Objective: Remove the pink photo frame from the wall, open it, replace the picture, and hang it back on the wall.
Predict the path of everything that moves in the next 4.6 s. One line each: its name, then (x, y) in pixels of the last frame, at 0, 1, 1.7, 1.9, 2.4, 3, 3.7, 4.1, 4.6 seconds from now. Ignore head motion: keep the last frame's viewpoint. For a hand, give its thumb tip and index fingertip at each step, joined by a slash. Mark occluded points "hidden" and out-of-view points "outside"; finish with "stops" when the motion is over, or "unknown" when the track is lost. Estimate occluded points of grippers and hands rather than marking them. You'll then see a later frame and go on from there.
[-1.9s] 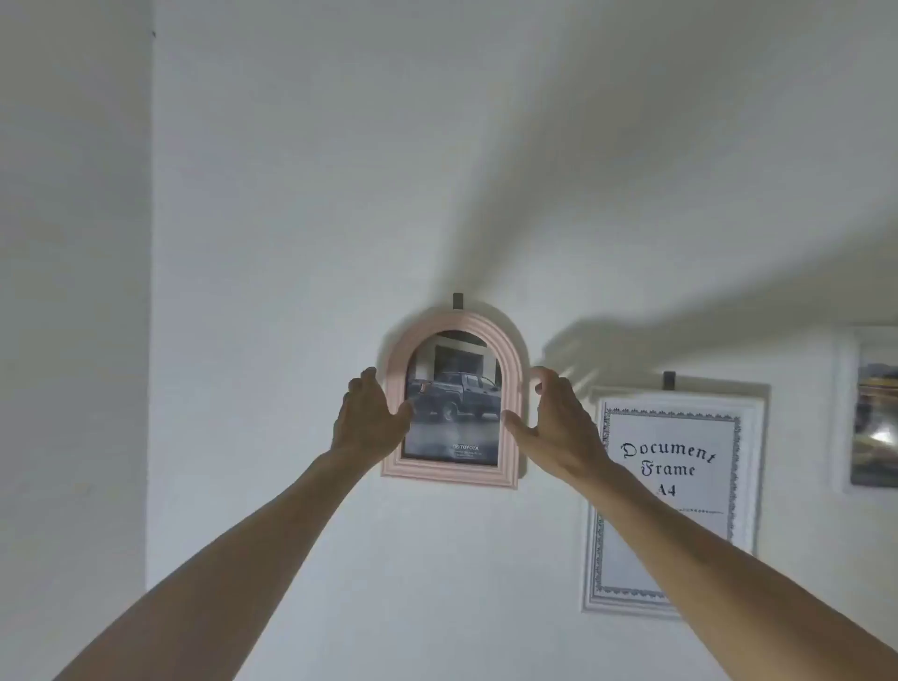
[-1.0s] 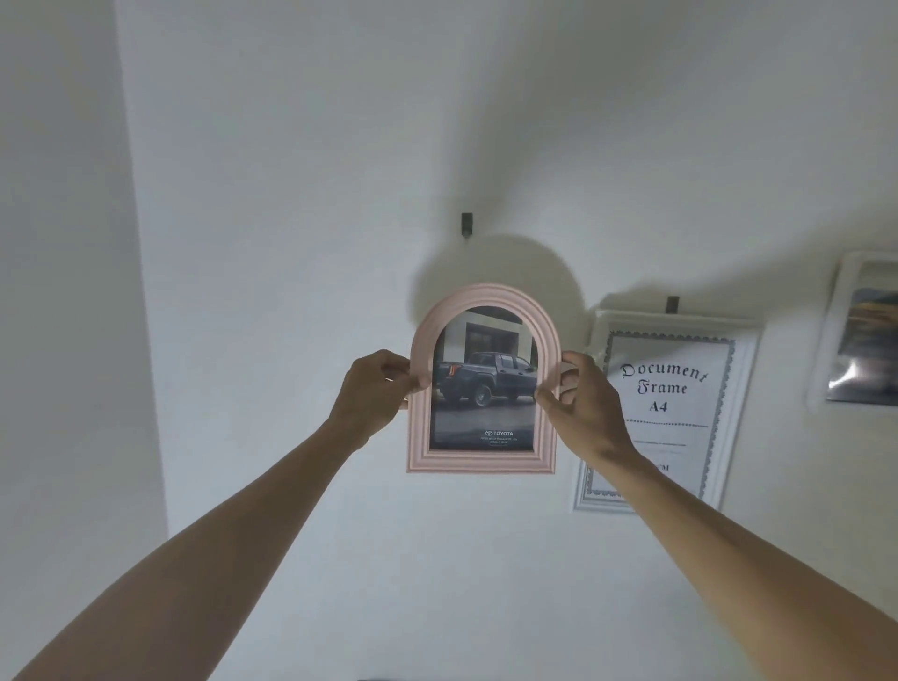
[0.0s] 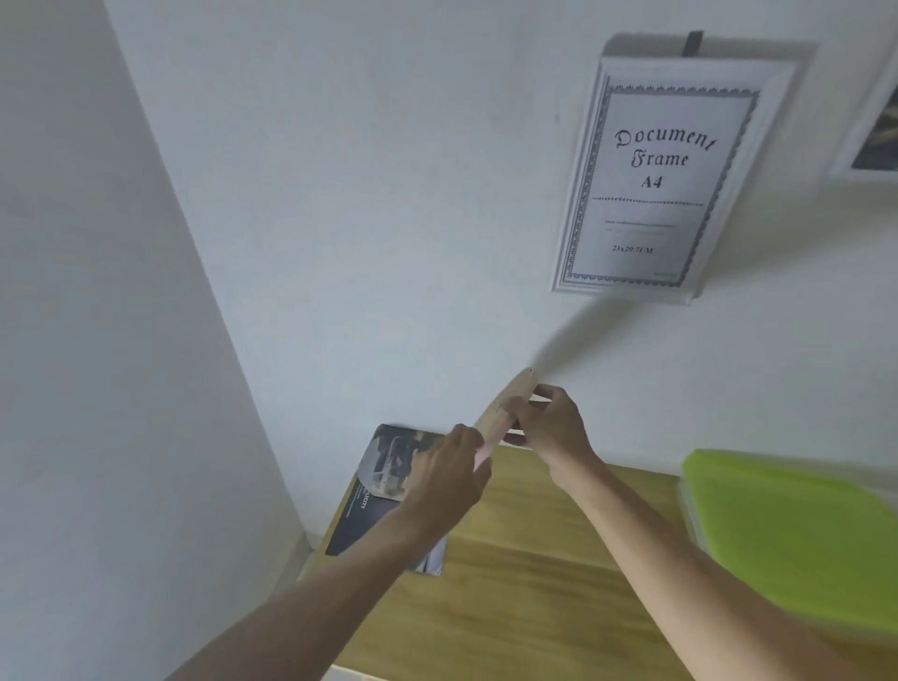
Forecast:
pink arched photo frame: (502, 411) (466, 462) (445, 485) (446, 491) (457, 469) (463, 492) (476, 502) (499, 510) (516, 522)
stained arched backing board: hidden (467, 461) (447, 485) (455, 492) (456, 461) (508, 487) (619, 527) (623, 535) (635, 532)
arched dark pickup truck picture with white back: hidden hidden hidden hidden hidden (429, 485) (477, 501) (499, 509) (517, 521)
left hand: (489, 455)/(476, 441) (421, 451)/(423, 417) (406, 467)/(414, 447) (405, 478)/(413, 458) (409, 467)/(409, 453) (420, 491)/(419, 459) (438, 496)/(434, 467) (462, 507)/(451, 475) (482, 519)/(467, 488)
right hand: (508, 403)/(524, 391) (531, 413)/(521, 370) (493, 416)/(493, 411) (490, 416)/(490, 410) (498, 459)/(505, 443) (559, 508)/(562, 484) (679, 550)/(679, 521) (669, 549)/(682, 536) (624, 545)/(639, 522)

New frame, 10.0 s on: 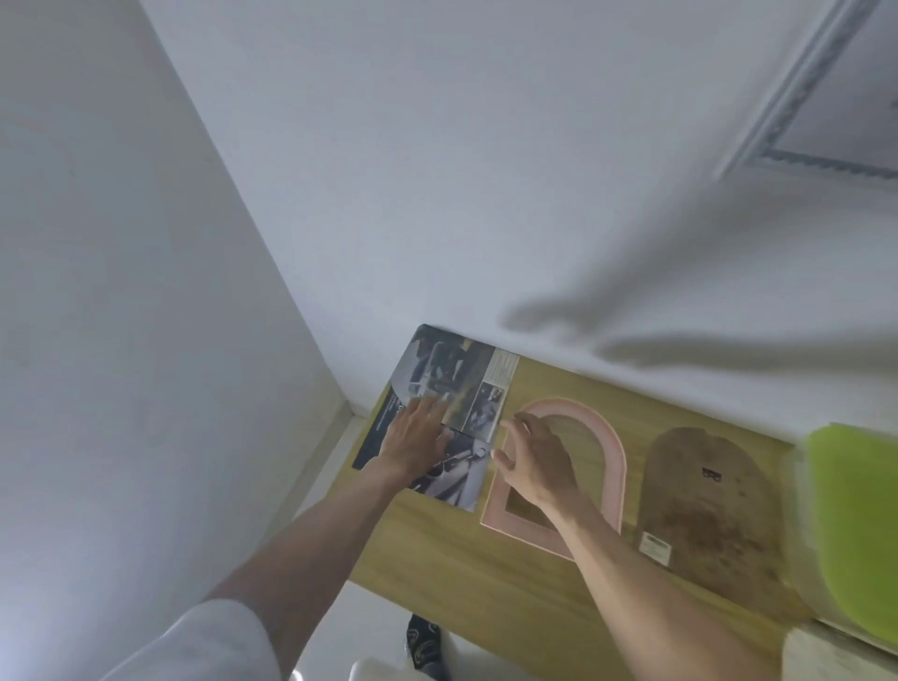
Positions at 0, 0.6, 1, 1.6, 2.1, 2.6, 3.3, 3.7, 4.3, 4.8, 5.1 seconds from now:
stained arched backing board: (713, 517) (713, 517) (713, 517) (713, 517) (713, 517) (713, 517) (713, 517) (706, 507) (712, 511) (678, 482) (611, 461)
arched silver car brochure cutout: (452, 379) (453, 380) (450, 375) (505, 342) (565, 444) (555, 479) (553, 481) (552, 474) (527, 476) stops
left hand: (449, 430)/(446, 403) (431, 409)/(436, 391) (426, 402)/(431, 401) (453, 319)/(441, 311) (516, 431)/(516, 418) (519, 465)/(514, 425) (528, 460)/(521, 429) (618, 456)/(606, 442) (681, 495)/(658, 479) (627, 461)/(639, 444) (553, 459)/(574, 424)
right hand: (497, 447)/(505, 419) (455, 427)/(461, 414) (462, 424)/(462, 413) (543, 358)/(561, 323) (607, 465)/(624, 440) (597, 489)/(615, 468) (601, 484)/(621, 459) (711, 498)/(740, 492) (722, 530)/(764, 531) (717, 510)/(755, 499) (646, 491)/(680, 469)

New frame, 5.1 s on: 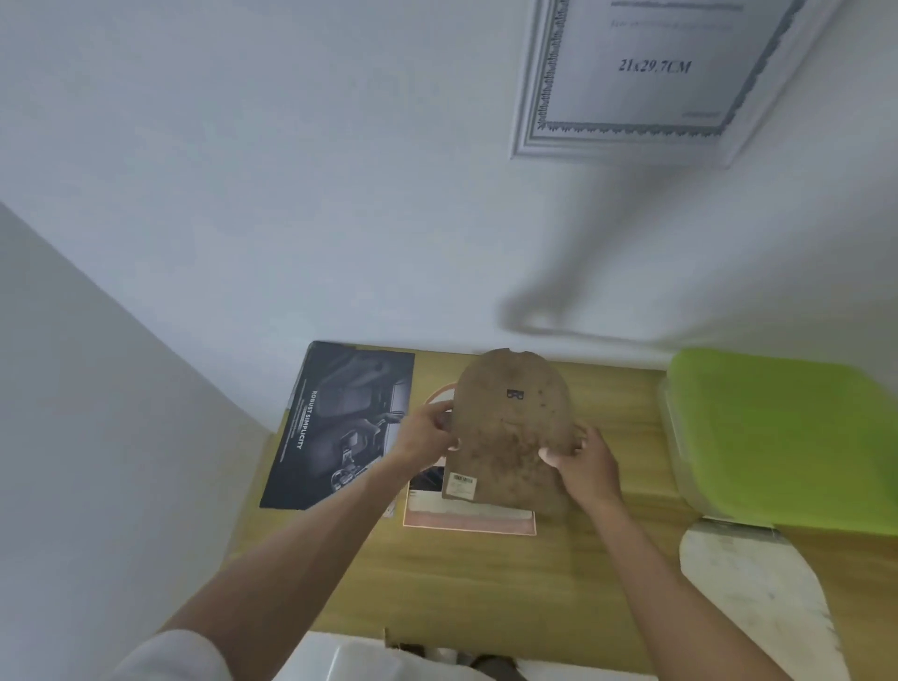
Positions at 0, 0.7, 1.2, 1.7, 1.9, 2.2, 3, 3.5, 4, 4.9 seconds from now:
pink arched photo frame: (463, 484) (463, 484) (463, 484) (463, 484) (463, 484) (469, 465) (477, 435) (476, 423) (482, 376) outside
stained arched backing board: (511, 431) (471, 459) (470, 462) (469, 466) (469, 465) (470, 464) (475, 437) (479, 455) hidden hidden
arched silver car brochure cutout: (432, 484) hidden hidden hidden hidden hidden hidden hidden (481, 349) outside
left hand: (452, 445)/(466, 407) (414, 475)/(416, 436) (421, 477)/(433, 404) (423, 473)/(459, 392) (422, 472)/(458, 391) (440, 469)/(442, 415) (430, 432)/(426, 395) (473, 421)/(474, 403) (416, 345)/(365, 271) outside
right hand: (542, 451)/(569, 422) (508, 491)/(530, 445) (507, 488)/(520, 412) (509, 491)/(485, 396) (508, 490)/(485, 395) (509, 481)/(515, 426) (528, 423)/(535, 401) (459, 342)/(477, 333) (593, 292)/(576, 260) outside

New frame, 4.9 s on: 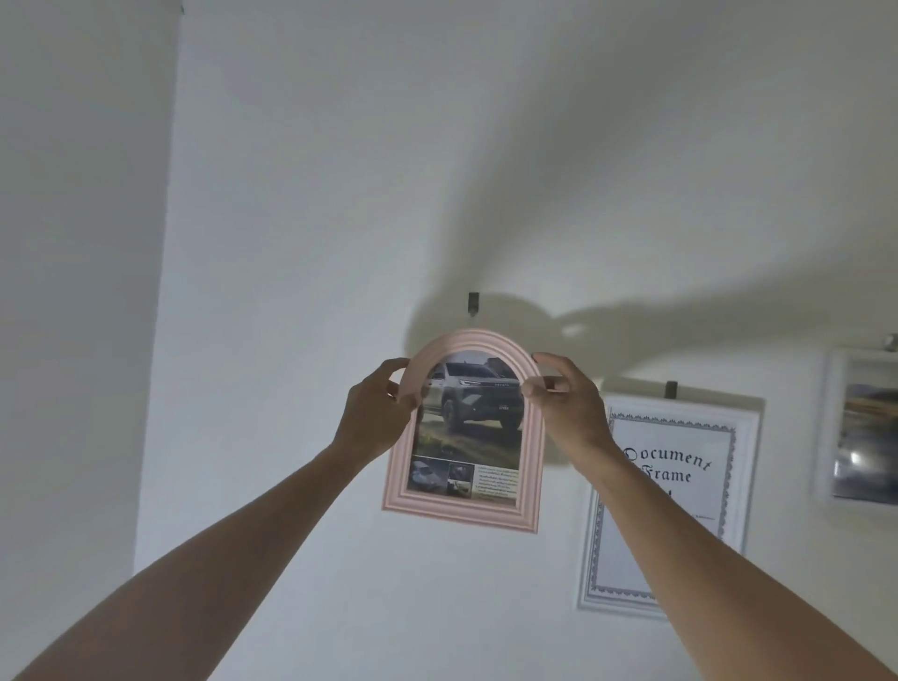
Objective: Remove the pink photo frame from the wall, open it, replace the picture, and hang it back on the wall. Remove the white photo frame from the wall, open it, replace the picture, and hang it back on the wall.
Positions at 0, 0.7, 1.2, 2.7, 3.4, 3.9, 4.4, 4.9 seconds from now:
pink arched photo frame: (467, 431) (462, 401) stops
arched silver car brochure cutout: (469, 428) (462, 399) (459, 395) (462, 407) stops
white A4 document frame: (668, 506) (668, 506) (668, 506) (681, 508) (683, 576) outside outside outside
left hand: (419, 392)/(413, 361) (416, 368)/(416, 346) (418, 368)/(410, 349) (616, 507)/(595, 470) (595, 579)/(596, 544) outside outside outside
right hand: (526, 384)/(531, 357) (523, 362)/(518, 333) (517, 380)/(515, 338) (743, 516)/(758, 478) (759, 567)/(755, 527) outside outside outside

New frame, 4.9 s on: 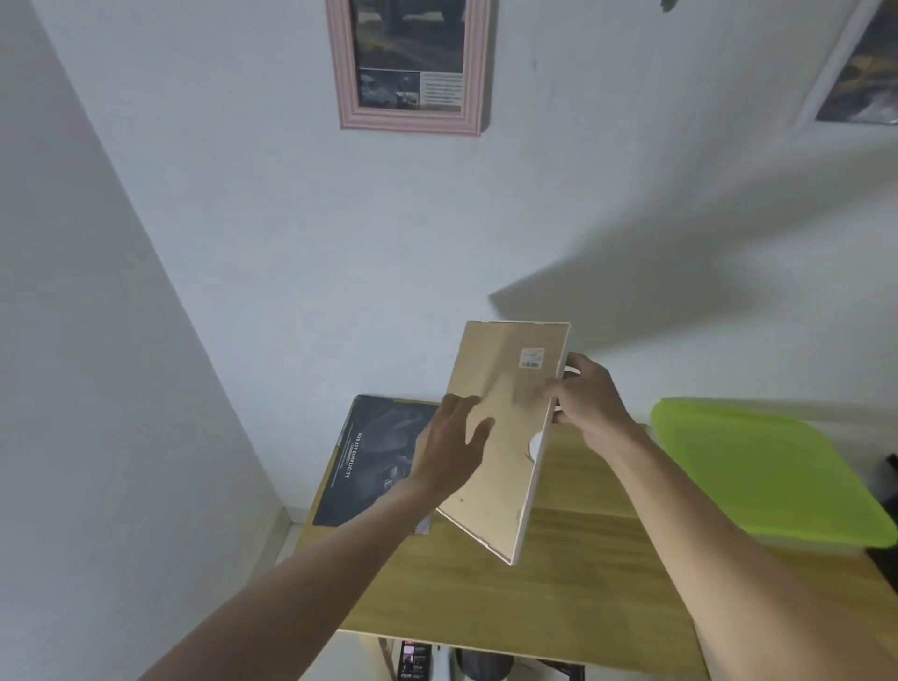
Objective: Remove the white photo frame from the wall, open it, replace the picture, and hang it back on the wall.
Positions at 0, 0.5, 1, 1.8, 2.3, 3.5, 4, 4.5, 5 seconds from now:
white A4 document frame: (502, 433) (517, 476) (524, 506) (493, 504) (498, 501) (488, 503) stops
rectangular brown backing board: (502, 433) (518, 474) (527, 501) (496, 497) (500, 494) (502, 484) (571, 494) (613, 495) (618, 496)
left hand: (489, 417)/(479, 397) (461, 459)/(450, 429) (471, 497)/(466, 464) (446, 490)/(444, 488) (450, 500)/(445, 501) (450, 479)/(447, 486) (525, 490)/(524, 489) (566, 500)/(567, 502) (574, 513)/(582, 515)
right hand: (549, 391)/(540, 364) (575, 425)/(572, 403) (573, 467)/(576, 454) (545, 476)/(537, 464) (549, 514)/(547, 514) (547, 500)/(552, 496) (621, 507)/(625, 502) (651, 521)/(661, 504) (654, 527)/(660, 514)

